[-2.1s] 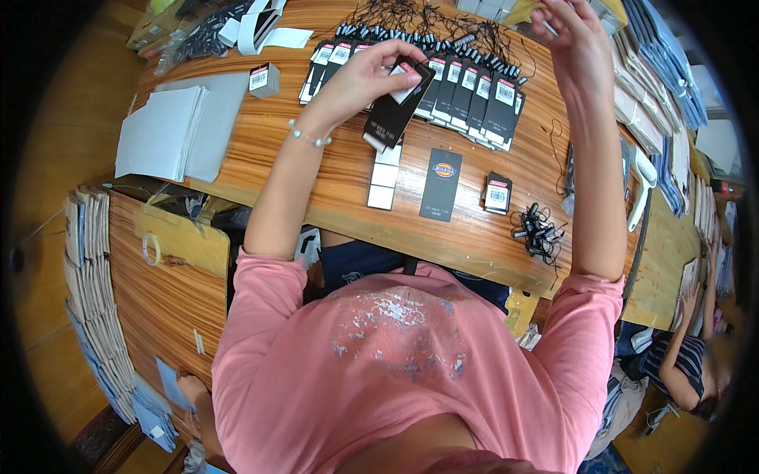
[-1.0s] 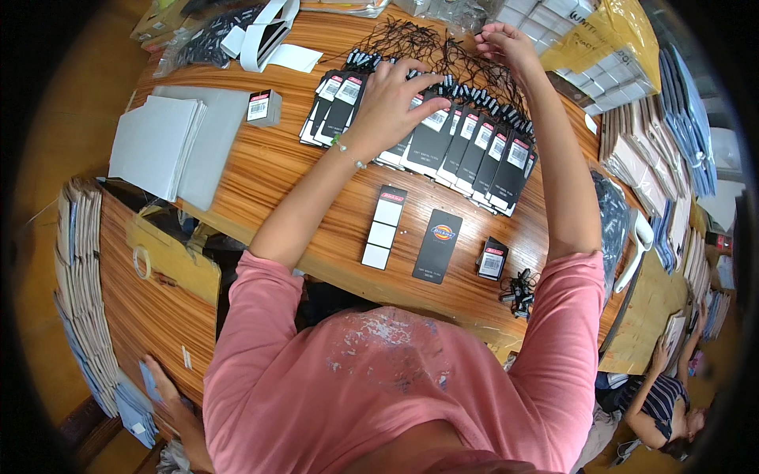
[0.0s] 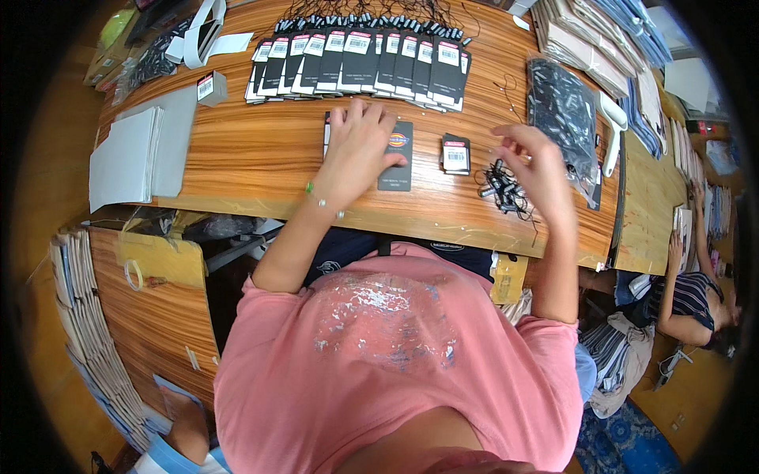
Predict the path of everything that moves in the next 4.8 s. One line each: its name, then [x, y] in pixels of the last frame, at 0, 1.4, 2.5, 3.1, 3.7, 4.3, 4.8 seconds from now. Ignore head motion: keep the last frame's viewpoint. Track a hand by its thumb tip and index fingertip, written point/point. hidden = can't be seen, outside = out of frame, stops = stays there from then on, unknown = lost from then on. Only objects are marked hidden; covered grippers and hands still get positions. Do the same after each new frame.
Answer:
black Dickies logo tag: [397, 155] [452, 240] [434, 259] [428, 250] [430, 253] [426, 243] [369, 170]
small barcode tag: [455, 155] [445, 242] [436, 258] [426, 242] [429, 247] [420, 231] [364, 167]
black string with plastic lock: hidden [520, 198] [535, 219] [463, 224] [463, 232] [510, 210] [493, 189]
left hand: [400, 157]/[394, 120] [444, 232]/[460, 228] [435, 243]/[441, 245] [428, 234]/[439, 232] [427, 240]/[439, 237] [422, 219]/[433, 214] [378, 159]/[389, 155]
right hand: [501, 151]/[499, 132] [516, 199]/[525, 191] [538, 222]/[547, 226] [467, 234]/[475, 227] [466, 232]/[469, 235] [537, 216]/[538, 202] [498, 199]/[500, 189]

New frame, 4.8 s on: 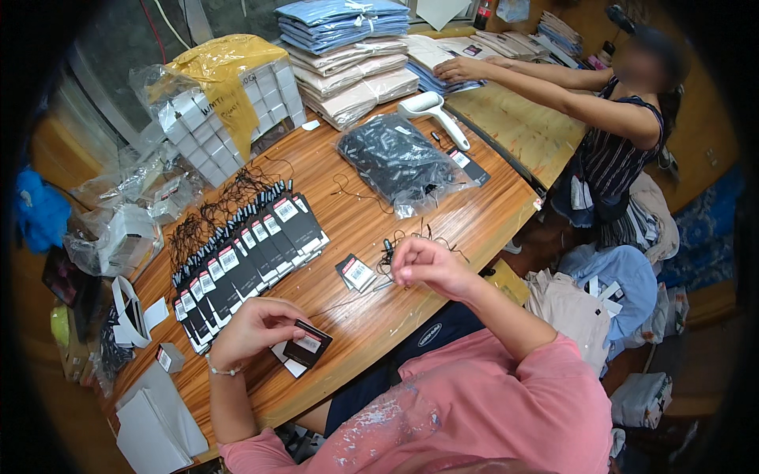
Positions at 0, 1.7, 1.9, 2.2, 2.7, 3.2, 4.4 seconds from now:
black Dickies logo tag: [306, 345] [235, 231] [254, 210] [243, 215] [254, 218] [254, 220] [255, 234]
small barcode tag: [307, 341] [224, 229] [252, 204] [243, 204] [254, 204] [253, 205] hidden
black string with plastic lock: [391, 273] [259, 199] [274, 178] [273, 177] [260, 191] [259, 197] hidden
left hand: [303, 333]/[308, 324] [198, 234]/[189, 215] [233, 212]/[224, 190] [235, 204]/[213, 177] [249, 205]/[237, 186] [249, 207]/[241, 192] [232, 215]/[226, 207]
right hand: [402, 275]/[396, 267] [277, 202]/[279, 195] [279, 166]/[279, 160] [276, 182]/[280, 180] [266, 198]/[272, 196] [265, 199]/[272, 200] [248, 206]/[257, 217]

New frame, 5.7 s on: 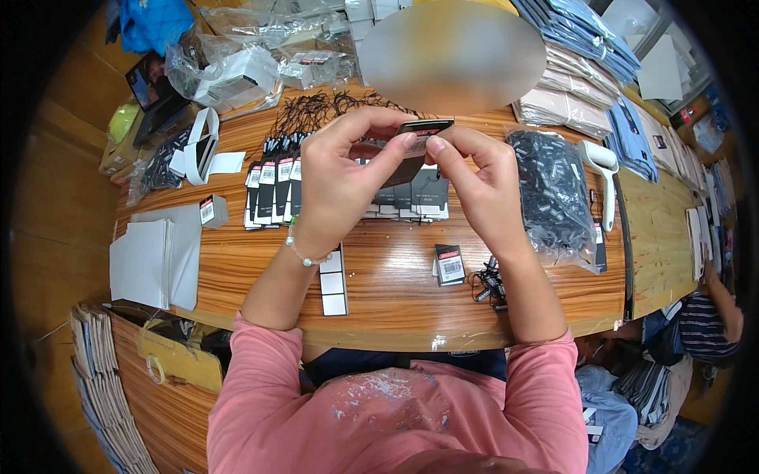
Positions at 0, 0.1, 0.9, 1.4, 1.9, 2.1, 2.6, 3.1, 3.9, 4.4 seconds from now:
black Dickies logo tag: [409, 156] [409, 156] [419, 144] [379, 162] [382, 163] [392, 160] [391, 165] [391, 159] [419, 172] [438, 181]
small barcode tag: [419, 140] [419, 141] hidden hidden hidden hidden hidden hidden hidden [439, 179]
black string with plastic lock: [428, 178] [428, 178] hidden hidden hidden hidden hidden hidden hidden [478, 147]
left hand: [411, 138]/[410, 121] [410, 137]/[409, 122] [411, 148]/[410, 130] [377, 134]/[380, 117] [382, 134]/[385, 120] [389, 137]/[392, 123] [384, 137]/[387, 120] [380, 136]/[382, 119] [398, 146]/[421, 132] [438, 169]/[453, 150]
right hand: [431, 145]/[427, 150] [431, 144]/[426, 149] [430, 141]/[421, 163] [411, 142]/[412, 154] [412, 137]/[410, 159] [415, 138]/[409, 158] [413, 136]/[403, 156] [411, 143]/[421, 151] [435, 130]/[421, 130] [539, 93]/[519, 89]

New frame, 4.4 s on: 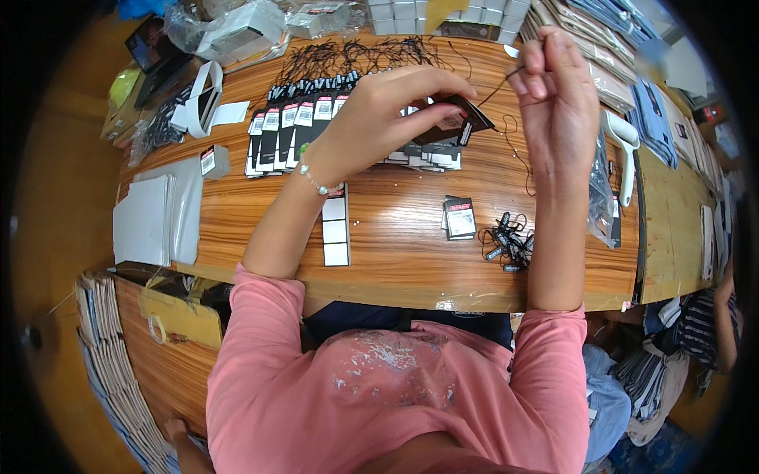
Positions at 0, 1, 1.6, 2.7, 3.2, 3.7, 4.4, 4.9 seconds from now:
black Dickies logo tag: [451, 122] [511, 131] [479, 124] [456, 133] [438, 130] [444, 139] [428, 110] [433, 101]
small barcode tag: [452, 120] hidden hidden [450, 130] [446, 132] [442, 133] [430, 94] [449, 109]
black string with plastic lock: [496, 90] [529, 90] [491, 116] [464, 118] [464, 120] [457, 107] [444, 72] [480, 64]
long tag with white squares: [334, 225] [325, 225] [444, 71] [430, 98] [435, 77] [429, 78] [425, 70] [429, 89]
left hand: [450, 111]/[467, 92] [320, 207]/[310, 181] [429, 52]/[418, 36] [444, 80]/[435, 61] [440, 86]/[438, 65] [436, 85]/[434, 65] [414, 82]/[424, 65] [426, 86]/[435, 75]
right hand: [562, 41]/[541, 35] [557, 41]/[552, 14] [473, 59]/[475, 59] [467, 74]/[475, 78] [466, 72]/[468, 76] [452, 73]/[454, 77] [446, 68]/[437, 64] [531, 34]/[510, 30]

